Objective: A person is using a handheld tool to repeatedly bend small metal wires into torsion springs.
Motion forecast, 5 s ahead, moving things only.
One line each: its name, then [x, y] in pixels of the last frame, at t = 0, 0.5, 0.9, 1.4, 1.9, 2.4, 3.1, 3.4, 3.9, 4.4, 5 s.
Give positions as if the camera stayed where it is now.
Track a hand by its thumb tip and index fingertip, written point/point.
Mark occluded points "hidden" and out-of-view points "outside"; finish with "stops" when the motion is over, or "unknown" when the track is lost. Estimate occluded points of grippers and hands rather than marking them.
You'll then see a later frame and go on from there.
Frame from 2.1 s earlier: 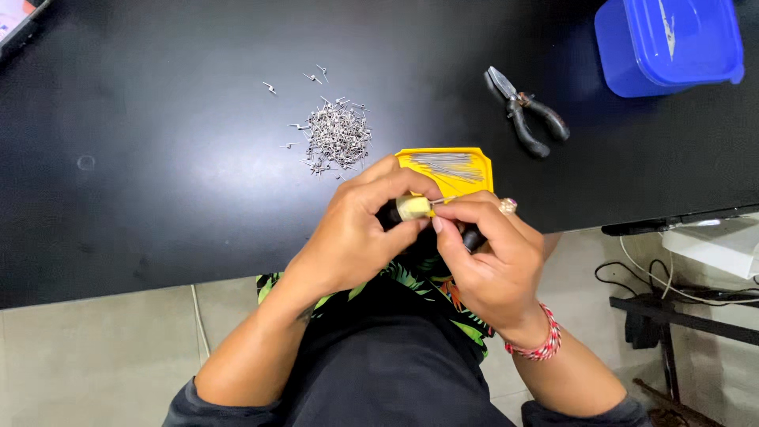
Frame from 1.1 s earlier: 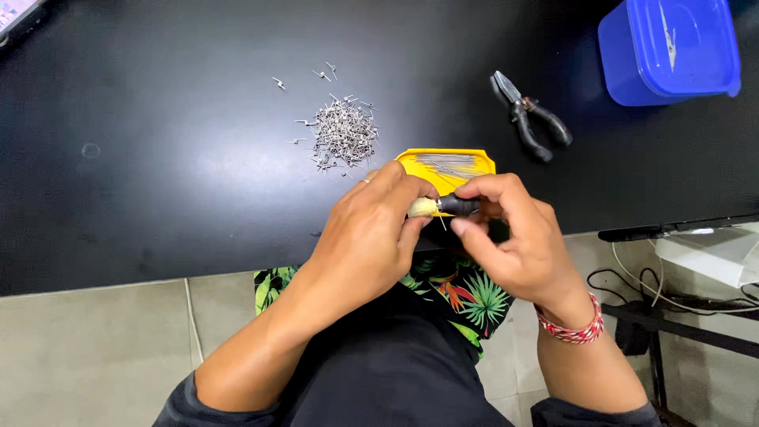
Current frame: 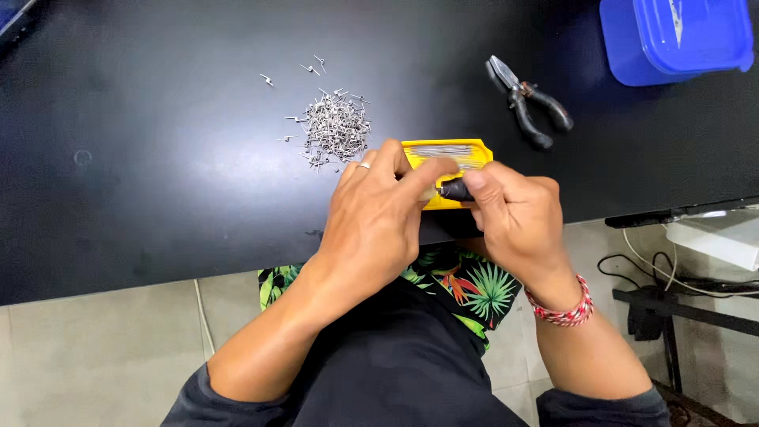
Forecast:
black mandrel tool with yellow tape: [425, 193] [415, 188] [307, 157] [282, 184] [287, 180] [356, 168] [405, 199] [408, 201] [395, 199] [399, 198] [409, 203]
black cylindrical winding tool: [458, 190] [487, 181] [556, 164] [554, 168] [570, 166] [542, 185] [487, 223] [481, 231] [457, 222] [466, 183] [446, 199]
thin metal wire: hidden hidden hidden hidden hidden hidden [440, 214] [440, 216] [419, 201] [427, 202] [433, 209]
left hand: [414, 195]/[443, 166] [425, 200]/[422, 171] [335, 163]/[291, 169] [286, 187]/[288, 186] [299, 187]/[301, 188] [355, 166]/[361, 170] [406, 206]/[434, 190] [411, 212]/[437, 193] [411, 205]/[424, 189] [412, 206]/[421, 189] [417, 216]/[426, 196]
right hand: [469, 178]/[467, 199] [474, 198]/[480, 172] [546, 170]/[560, 154] [545, 170]/[562, 155] [558, 168]/[586, 159] [453, 179]/[468, 157] [453, 207]/[458, 217] [446, 214]/[443, 217] [441, 199]/[436, 201] [464, 187]/[458, 188] [455, 205]/[445, 211]

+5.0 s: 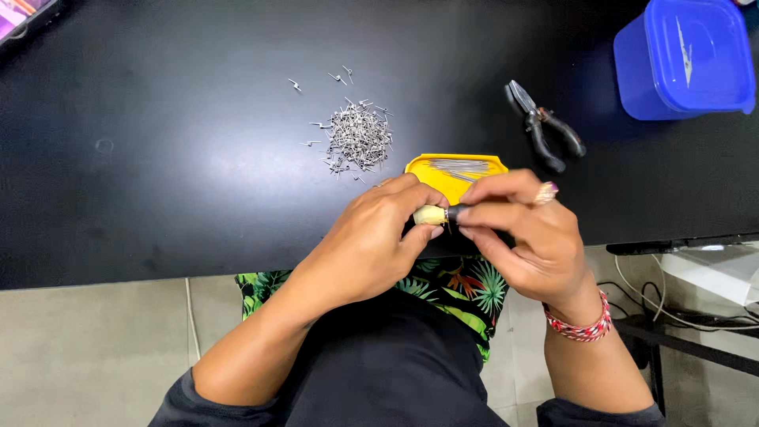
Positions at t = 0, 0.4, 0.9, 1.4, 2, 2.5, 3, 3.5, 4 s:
black mandrel tool with yellow tape: [425, 216] [426, 215] [427, 209] [433, 208] [411, 192] [342, 153] [434, 206] [442, 218] [430, 218]
black cylindrical winding tool: [463, 215] [468, 210] [459, 208] [463, 207] [529, 178] [502, 188] [522, 230] [507, 251] [496, 249]
thin metal wire: [448, 224] [446, 216] [443, 221] [446, 206] [446, 187] hidden hidden hidden hidden
thin metal wire: hidden hidden hidden hidden hidden [466, 176] [469, 218] [470, 232] [458, 223]
left hand: [432, 229]/[441, 210] [429, 227]/[435, 210] [426, 213]/[430, 198] [424, 203]/[459, 186] [433, 203]/[422, 178] [361, 161]/[339, 147] [432, 214]/[457, 191] [443, 226]/[472, 214] [452, 232]/[467, 208]
right hand: [471, 222]/[461, 227] [465, 226]/[471, 198] [457, 212]/[465, 196] [481, 189]/[486, 238] [518, 196]/[533, 164] [484, 183]/[487, 177] [492, 208]/[499, 220] [481, 229]/[477, 238] [463, 224]/[461, 225]

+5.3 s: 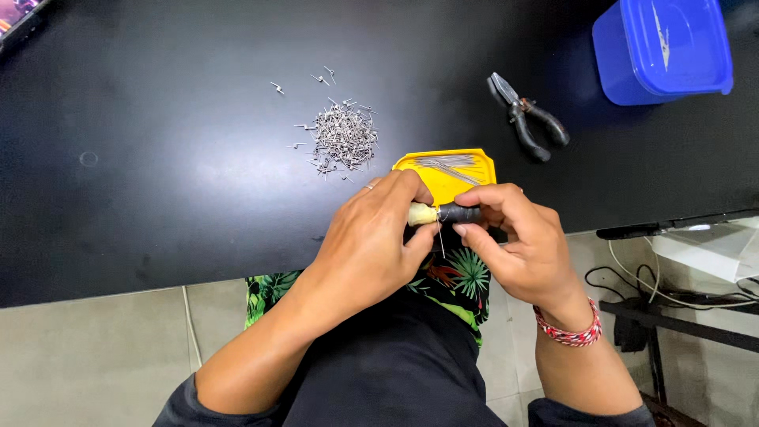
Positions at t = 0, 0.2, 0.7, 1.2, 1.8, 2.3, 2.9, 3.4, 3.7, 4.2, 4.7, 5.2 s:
black mandrel tool with yellow tape: [416, 215] [415, 213] [427, 214] [424, 204] [420, 201] [317, 161] [408, 201] [417, 213] [404, 213] [402, 205] [415, 213] [413, 211]
black cylindrical winding tool: [459, 213] [458, 212] [462, 212] [461, 201] [472, 200] [506, 185] [508, 221] [489, 235] [477, 244] [474, 199] [458, 211] [455, 209]
thin metal wire: [441, 237] [438, 233] [438, 229] [438, 202] [445, 200] hidden hidden hidden hidden hidden hidden hidden
thin metal wire: hidden hidden hidden hidden hidden [459, 174] [455, 210] [449, 228] [435, 216] [427, 207] [438, 234] [434, 230]
left hand: [437, 234]/[422, 207] [426, 228]/[417, 208] [418, 215]/[440, 204] [413, 206]/[434, 197] [421, 203]/[430, 188] [341, 175]/[298, 170] [414, 213]/[427, 185] [418, 221]/[448, 207] [429, 230]/[420, 207] [407, 216]/[420, 196] [420, 223]/[428, 208] [424, 223]/[421, 204]
right hand: [459, 229]/[461, 202] [459, 227]/[461, 200] [452, 229]/[471, 206] [458, 214]/[468, 199] [467, 200]/[462, 204] [484, 176]/[482, 177] [482, 196]/[486, 206] [469, 226]/[468, 237] [447, 231]/[433, 221] [474, 211]/[475, 191] [459, 220]/[463, 199] [457, 223]/[458, 198]

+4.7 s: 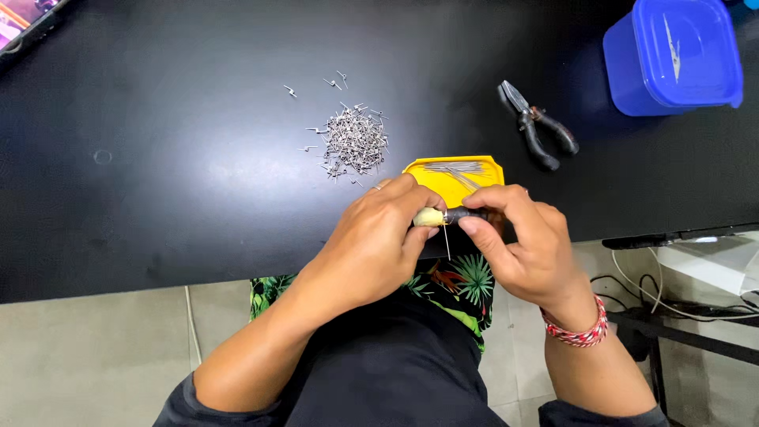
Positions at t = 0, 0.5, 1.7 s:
thin metal wire: [447, 238] [443, 235] [447, 213]
left hand: [429, 227]/[438, 212] [434, 227]/[431, 208] [428, 213]/[459, 203]
right hand: [468, 225]/[472, 205] [466, 228]/[467, 203] [483, 198]/[488, 250]

